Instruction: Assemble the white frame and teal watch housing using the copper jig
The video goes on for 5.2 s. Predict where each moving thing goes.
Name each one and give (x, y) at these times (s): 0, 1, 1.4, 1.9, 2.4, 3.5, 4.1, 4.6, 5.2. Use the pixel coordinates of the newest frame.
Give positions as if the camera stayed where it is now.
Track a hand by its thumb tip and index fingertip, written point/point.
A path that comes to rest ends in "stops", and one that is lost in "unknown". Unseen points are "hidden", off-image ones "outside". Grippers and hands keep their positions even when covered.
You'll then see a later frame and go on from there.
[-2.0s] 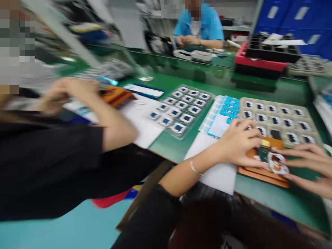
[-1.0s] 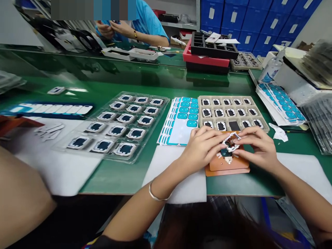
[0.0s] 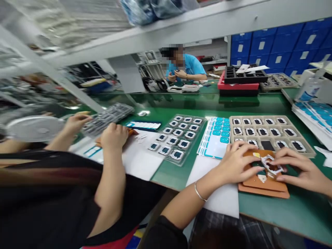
white and teal watch housing: (272, 165) (267, 161) (259, 162) (259, 162) (259, 163) (260, 163) (273, 169) (272, 183) (271, 183)
left hand: (263, 170)/(261, 159) (266, 186)/(259, 147) (263, 178)/(257, 151) (261, 173)/(255, 155) (260, 173)/(255, 156) (264, 175)/(260, 155) (270, 178)/(269, 158) (260, 180)/(256, 170) (260, 179)/(271, 188)
right hand: (274, 173)/(268, 164) (273, 169)/(267, 161) (265, 168)/(261, 162) (265, 169)/(260, 163) (264, 169)/(260, 163) (264, 170)/(263, 161) (271, 184)/(268, 156) (271, 191)/(269, 170) (269, 193)/(265, 169)

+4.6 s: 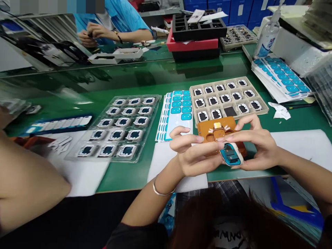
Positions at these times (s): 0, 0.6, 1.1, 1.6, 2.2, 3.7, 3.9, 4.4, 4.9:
white and teal watch housing: (231, 154) (229, 154) (228, 154) (231, 158) (232, 149) (234, 151) (237, 152) (238, 153) (234, 149)
left hand: (223, 151)/(217, 144) (218, 155)/(228, 161) (219, 157)/(224, 165) (222, 156)/(216, 155) (228, 153)/(231, 163) (236, 177)/(231, 143) (239, 176)/(234, 147) (239, 176)/(236, 146) (238, 179)/(233, 140)
right hand: (229, 162)/(224, 143) (228, 164)/(221, 143) (226, 164)/(219, 143) (229, 169)/(222, 147) (230, 161)/(226, 136) (231, 162)/(232, 142) (231, 164)/(236, 146) (231, 164)/(236, 147) (238, 162)/(231, 140)

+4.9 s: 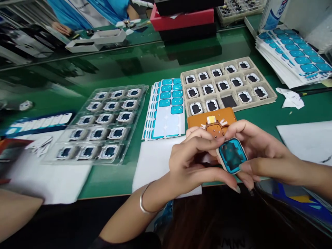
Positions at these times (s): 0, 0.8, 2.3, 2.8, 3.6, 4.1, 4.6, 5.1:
white and teal watch housing: (232, 155) (224, 151) (228, 163) (229, 120) (231, 79) (229, 99) stops
left hand: (238, 197)/(230, 143) (233, 187)/(219, 149) unknown
right hand: (238, 172)/(228, 143) (235, 159)/(219, 130) (230, 166)/(220, 151) unknown

